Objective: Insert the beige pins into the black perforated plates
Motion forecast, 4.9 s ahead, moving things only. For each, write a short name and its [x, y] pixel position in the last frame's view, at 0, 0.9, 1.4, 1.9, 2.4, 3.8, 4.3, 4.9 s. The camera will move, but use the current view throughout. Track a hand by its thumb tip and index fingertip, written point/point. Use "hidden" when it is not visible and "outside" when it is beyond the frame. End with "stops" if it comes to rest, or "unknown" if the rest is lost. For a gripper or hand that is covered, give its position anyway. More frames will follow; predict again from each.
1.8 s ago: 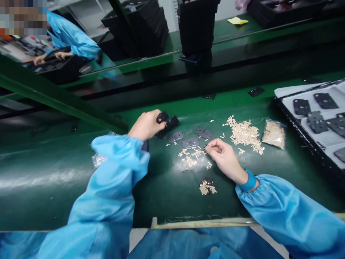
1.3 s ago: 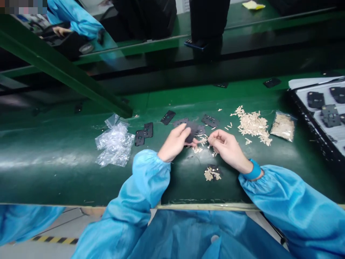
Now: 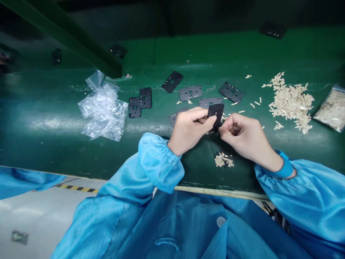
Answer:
black perforated plate: [216, 117] [215, 117] [213, 118] [209, 110] [212, 112] [219, 113] stops
left hand: [214, 118]/[218, 120] [215, 118]/[217, 122] [217, 118]/[218, 123] [211, 108]/[205, 120] [213, 111]/[215, 107] [218, 113]/[219, 114] [218, 115]/[219, 117] [217, 113]/[217, 119]
right hand: [221, 132]/[224, 135] [220, 131]/[225, 134] [217, 130]/[223, 134] [228, 119]/[229, 122] [223, 125]/[226, 128] [226, 126]/[228, 131] [226, 127]/[229, 132] [231, 121]/[231, 128]

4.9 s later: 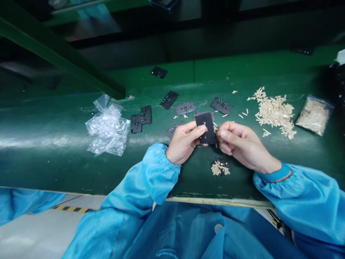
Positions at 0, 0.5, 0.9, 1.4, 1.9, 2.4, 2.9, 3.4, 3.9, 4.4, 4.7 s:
black perforated plate: [205, 128] [205, 130] [201, 130] [204, 134] [208, 133] [259, 73] stops
small dark pin strip with beige backing: hidden hidden hidden hidden hidden hidden [224, 159] [221, 151] [219, 142] [210, 132] [210, 133]
left hand: [207, 126]/[209, 130] [209, 127]/[210, 130] [207, 126]/[208, 130] [210, 129]/[211, 134] [213, 129]/[211, 134] [222, 157]/[223, 156] [220, 152]/[219, 153] [219, 148]/[218, 145] [213, 138]/[214, 133] [208, 132]/[209, 132] [208, 135]/[212, 135]
right hand: [220, 133]/[222, 138] [216, 138]/[218, 140] [212, 143]/[216, 136] [218, 143]/[221, 138] [210, 140]/[219, 139] [225, 127]/[229, 131] [230, 166]/[230, 163] [222, 153]/[224, 155] [220, 148]/[222, 146] [209, 132]/[213, 134] [209, 133]/[213, 136]

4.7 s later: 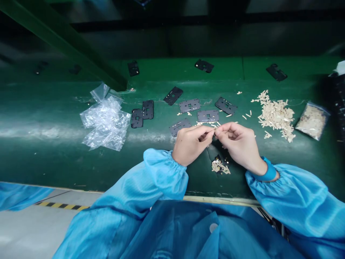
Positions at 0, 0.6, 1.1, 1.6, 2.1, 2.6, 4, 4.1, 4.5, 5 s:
black perforated plate: [204, 65] [204, 65] [204, 65] [204, 65] [204, 65] [204, 65] [228, 102] [223, 118] [206, 123] [207, 124]
small dark pin strip with beige backing: [215, 132] [215, 134] [219, 131] [216, 131] [227, 126] [219, 143] hidden hidden [220, 133] [214, 140]
left hand: [212, 134]/[216, 134] [211, 135]/[215, 137] [207, 131]/[206, 135] [212, 133]/[211, 135] [212, 132]/[211, 135] [218, 143]/[215, 130] [218, 107]/[223, 101] [213, 122]/[213, 112] [210, 125]/[205, 122] [210, 128]/[204, 135]
right hand: [214, 132]/[217, 135] [216, 136]/[217, 136] [222, 134]/[222, 133] [220, 134]/[220, 132] [231, 127]/[230, 130] [221, 139]/[221, 146] [238, 119]/[238, 123] [234, 122]/[235, 125] [221, 135]/[224, 135] [217, 138]/[222, 140]

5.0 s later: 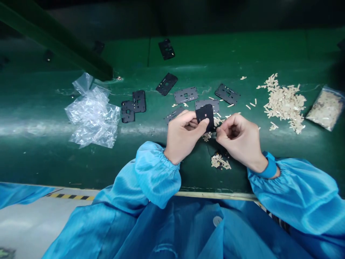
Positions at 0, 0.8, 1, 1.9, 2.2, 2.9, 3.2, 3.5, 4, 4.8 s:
black perforated plate: [205, 117] [204, 118] [203, 118] [202, 118] [203, 119] [202, 119] [202, 119] [205, 119] [210, 120] [213, 122]
left hand: [209, 121]/[202, 129] [209, 122]/[204, 128] [210, 121]/[204, 127] [211, 120]/[206, 126] [212, 120]/[206, 127] [212, 119]/[206, 126] [213, 119]/[206, 126] [214, 120]/[209, 123] [212, 123]/[210, 122] [213, 123]/[210, 125]

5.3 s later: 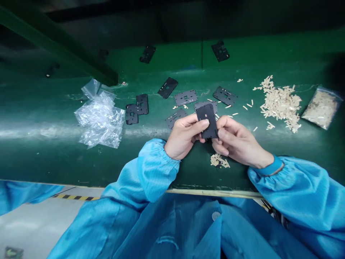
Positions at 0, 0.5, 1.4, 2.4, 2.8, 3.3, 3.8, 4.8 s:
black perforated plate: [207, 122] [203, 120] [199, 119] [204, 120] [200, 119] [209, 65] [232, 46] [232, 46]
black perforated plate: [148, 54] [148, 54] [148, 54] [148, 54] [148, 54] [148, 54] [167, 78] [199, 117]
left hand: [211, 121]/[209, 124] [209, 119]/[205, 127] [208, 120]/[206, 123] [208, 119]/[206, 120] [207, 118]/[205, 120] [212, 69]/[206, 64] [181, 54]/[182, 51] [206, 121]/[209, 112]
right hand: [218, 132]/[220, 134] [213, 137]/[217, 133] [214, 129]/[215, 127] [209, 138]/[210, 124] [217, 130]/[211, 124] [226, 118]/[224, 107] [228, 116]/[224, 109] [228, 144]/[227, 147]

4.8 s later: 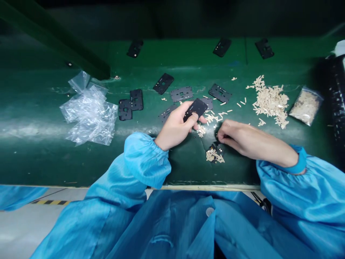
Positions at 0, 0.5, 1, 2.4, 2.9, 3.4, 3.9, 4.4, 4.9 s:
black perforated plate: [195, 111] [203, 118] [198, 116] [196, 114] [198, 114] [197, 115] [195, 112] [195, 112] [198, 114]
small dark pin strip with beige backing: hidden [214, 131] [214, 140] [210, 124] [209, 123] [209, 124] [212, 121] [210, 121] [208, 124]
left hand: [202, 116]/[204, 108] [213, 131]/[210, 119] [211, 126]/[205, 120] [208, 122]/[201, 120] [207, 120]/[200, 115] [206, 122]/[200, 116] [202, 123]/[199, 116] [207, 124]/[202, 119] [206, 125]/[202, 117]
right hand: [222, 139]/[222, 143] [215, 134]/[217, 137] [215, 142]/[217, 140] [209, 125]/[212, 126] [208, 125]/[213, 126] [208, 127]/[213, 129] [212, 124]/[217, 124] [214, 123]/[215, 120] [212, 127]/[208, 127]

